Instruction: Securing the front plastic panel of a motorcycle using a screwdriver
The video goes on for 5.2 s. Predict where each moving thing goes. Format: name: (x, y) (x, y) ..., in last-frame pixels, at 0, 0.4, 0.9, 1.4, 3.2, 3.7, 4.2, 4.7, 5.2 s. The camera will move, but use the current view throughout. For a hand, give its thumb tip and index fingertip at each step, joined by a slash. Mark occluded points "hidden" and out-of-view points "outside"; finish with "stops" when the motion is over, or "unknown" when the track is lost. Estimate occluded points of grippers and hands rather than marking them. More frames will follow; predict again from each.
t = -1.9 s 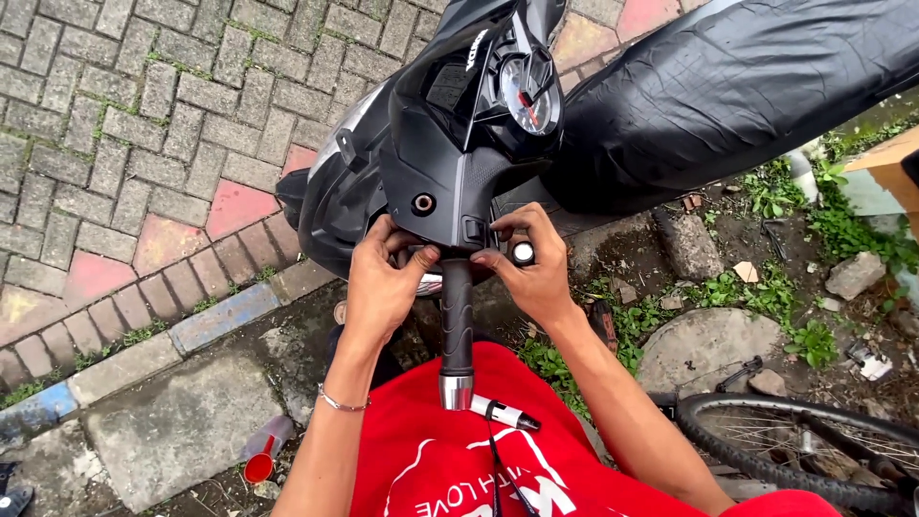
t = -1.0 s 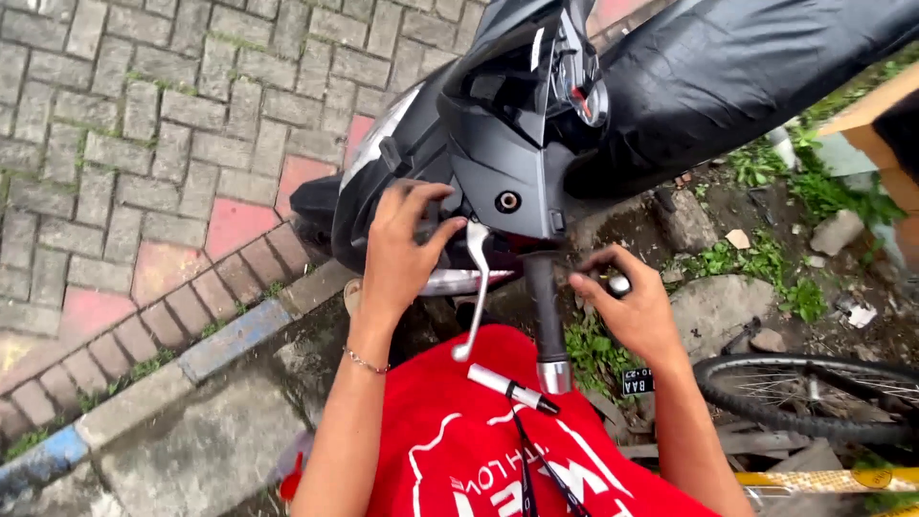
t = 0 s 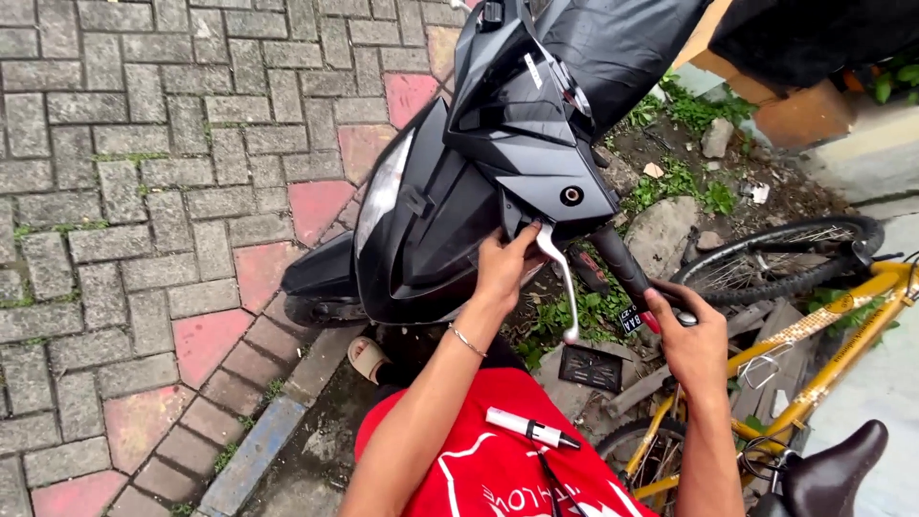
green-handled screwdriver: (681, 316) (685, 336) (705, 314) (677, 325) outside (494, 492) (508, 462) (513, 453) (520, 449)
black Honda scooter handlebar: (524, 122) (537, 120) (541, 130) (513, 129) (511, 165) hidden hidden hidden hidden
left hand: (541, 217)/(523, 220) (550, 228)/(545, 229) (572, 236)/(554, 242) (452, 58)/(457, 59) unknown
right hand: (646, 292)/(650, 282) (682, 290)/(678, 300) (706, 278)/(697, 289) (682, 290)/(679, 292) outside (500, 450)/(495, 456) (528, 428)/(538, 434) (525, 430)/(532, 433) (524, 439)/(522, 442)

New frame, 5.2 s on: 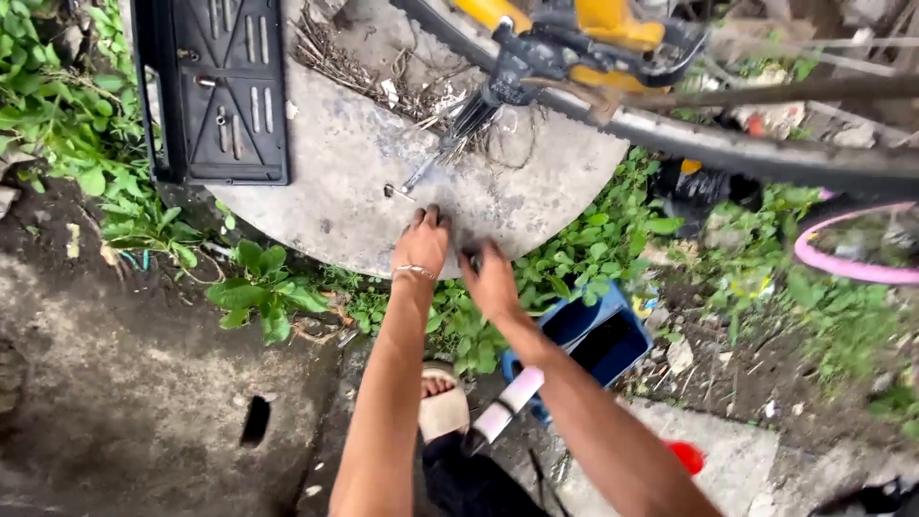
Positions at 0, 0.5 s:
green-handled screwdriver: (477, 264) (603, 442)
left hand: (430, 239)/(439, 231) (376, 398)/(378, 395)
right hand: (455, 257)/(461, 258) (572, 433)/(571, 417)

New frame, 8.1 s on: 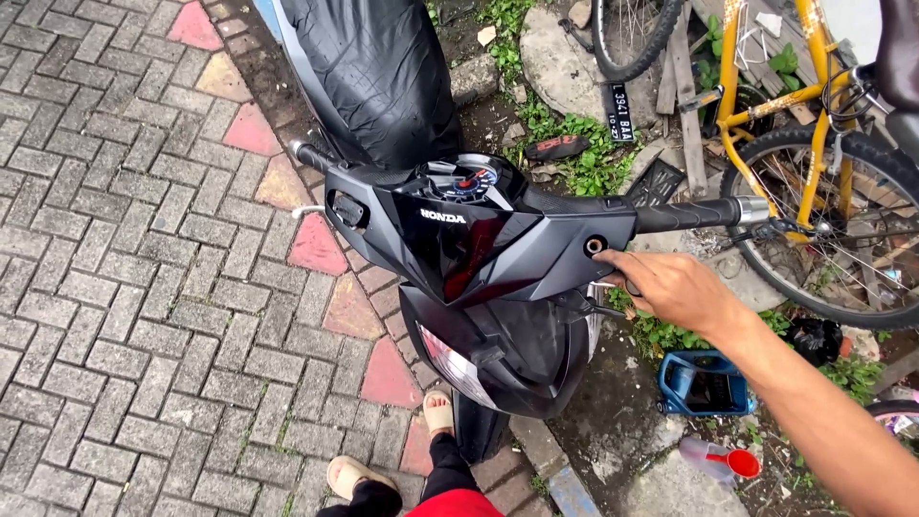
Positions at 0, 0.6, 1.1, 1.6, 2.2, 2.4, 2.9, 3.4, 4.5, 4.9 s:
green-handled screwdriver: (633, 287) (634, 288) (645, 304) (440, 409) (333, 362) (343, 350) (350, 318) (338, 311) (335, 348) (311, 374)
black Honda scooter handlebar: (462, 227) (462, 227) (462, 227) (452, 219) (433, 207) (448, 219) (459, 231) (461, 229) (451, 223) (448, 220)
right hand: (617, 276)/(602, 254) (617, 280)/(602, 254) (606, 306)/(596, 275) (410, 408)/(417, 407) (314, 333)/(326, 333) (332, 307)/(346, 311) (353, 275)/(360, 278) (363, 260)/(352, 276) (352, 300)/(342, 318) (332, 330)/(321, 339)

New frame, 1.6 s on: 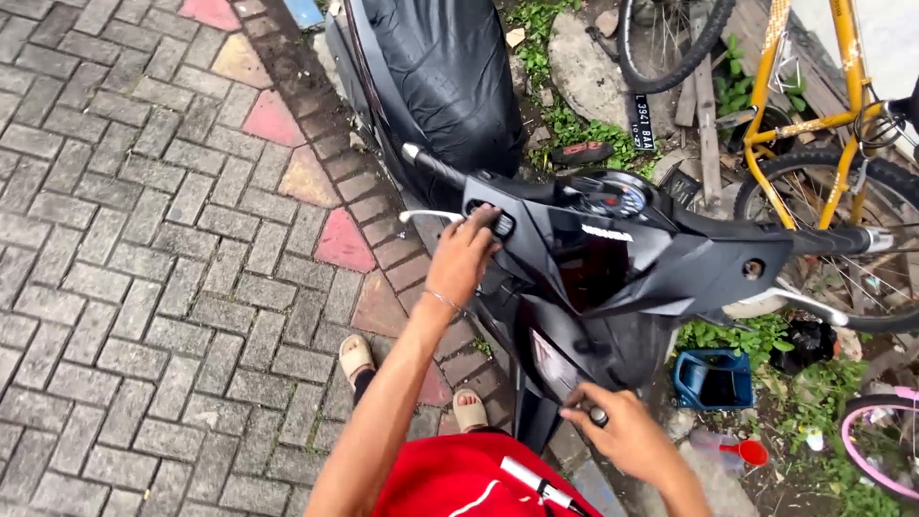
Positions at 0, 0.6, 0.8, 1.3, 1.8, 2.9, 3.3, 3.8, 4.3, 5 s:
green-handled screwdriver: (597, 416) (501, 371) (503, 360) (497, 327) (484, 320) (471, 355) (454, 381) (433, 370) (451, 333) (493, 273)
left hand: (500, 246)/(488, 245) (454, 204)/(451, 213) (471, 209)/(461, 222) (465, 222)/(459, 229) (468, 227)/(460, 233) (461, 222)/(454, 229) (460, 222)/(453, 232) (461, 222)/(454, 229) (457, 211)/(446, 218) (480, 234)/(486, 234)
right hand: (566, 415)/(568, 414) (475, 342)/(478, 342) (484, 317)/(488, 320) (493, 285)/(492, 288) (499, 271)/(488, 285) (478, 308)/(468, 326) (465, 338)/(452, 347) (445, 321)/(443, 318) (459, 289)/(464, 289) (504, 234)/(509, 232)

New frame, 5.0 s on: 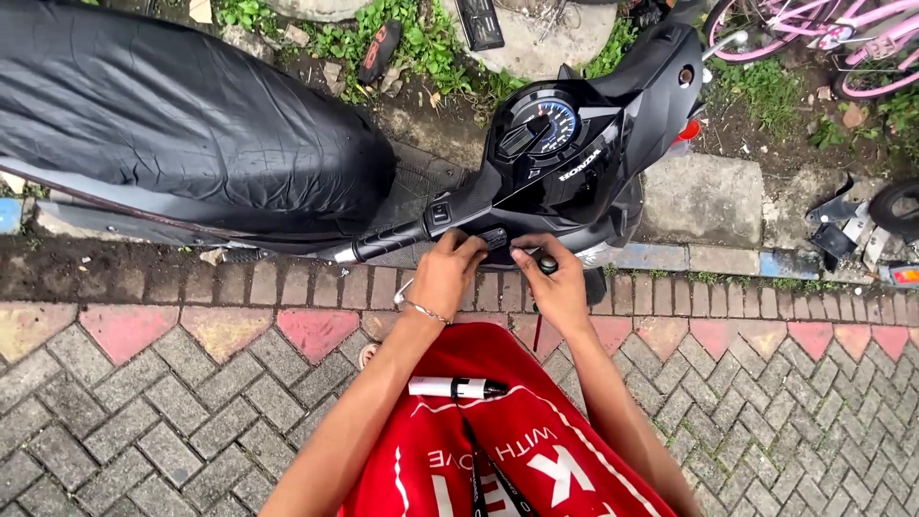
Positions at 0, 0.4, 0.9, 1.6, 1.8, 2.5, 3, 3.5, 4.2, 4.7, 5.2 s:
green-handled screwdriver: (544, 281) (546, 307) (527, 278) (577, 254) (598, 223) (548, 266) (538, 257) stops
left hand: (480, 254)/(482, 248) (468, 260)/(470, 247) (472, 254)/(478, 232) (485, 250)/(484, 227) (486, 255)/(481, 231) (481, 249)/(482, 237) (467, 259)/(465, 249) (462, 254)/(461, 242) (473, 259)/(470, 247) stops
right hand: (516, 248)/(515, 240) (516, 270)/(517, 260) (506, 259)/(498, 244) (526, 233)/(511, 212) (563, 184)/(550, 158) (512, 266)/(506, 247) (512, 247)/(501, 238) stops

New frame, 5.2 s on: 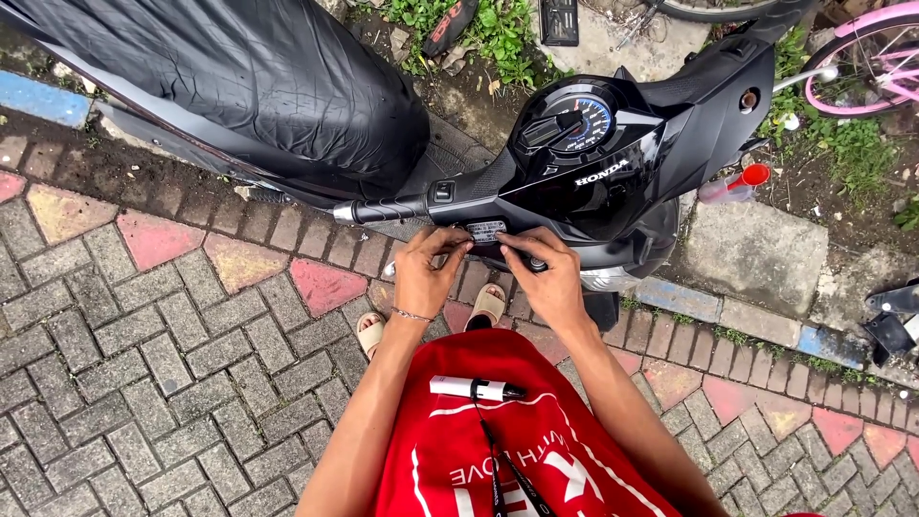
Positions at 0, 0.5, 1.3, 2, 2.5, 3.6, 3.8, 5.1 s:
green-handled screwdriver: (534, 263) (534, 265) (577, 283) (636, 328) (635, 303) (624, 173) (504, 161) (468, 252)
black Honda scooter handlebar: (593, 164) (593, 165) (608, 163) (596, 175) (596, 168) (600, 181) stops
left hand: (469, 245)/(469, 236) (469, 246)/(470, 238) (529, 289)/(524, 282) (496, 234)/(493, 224) (499, 224)/(500, 216) (484, 239)/(481, 227) (485, 235)/(484, 221) (494, 223)/(486, 221)
right hand: (505, 249)/(498, 235) (503, 256)/(498, 239) (528, 282)/(526, 278) (592, 296)/(587, 295) (584, 279)/(580, 275) (609, 94)/(581, 88) (471, 102)/(459, 80) (445, 245)/(425, 262)

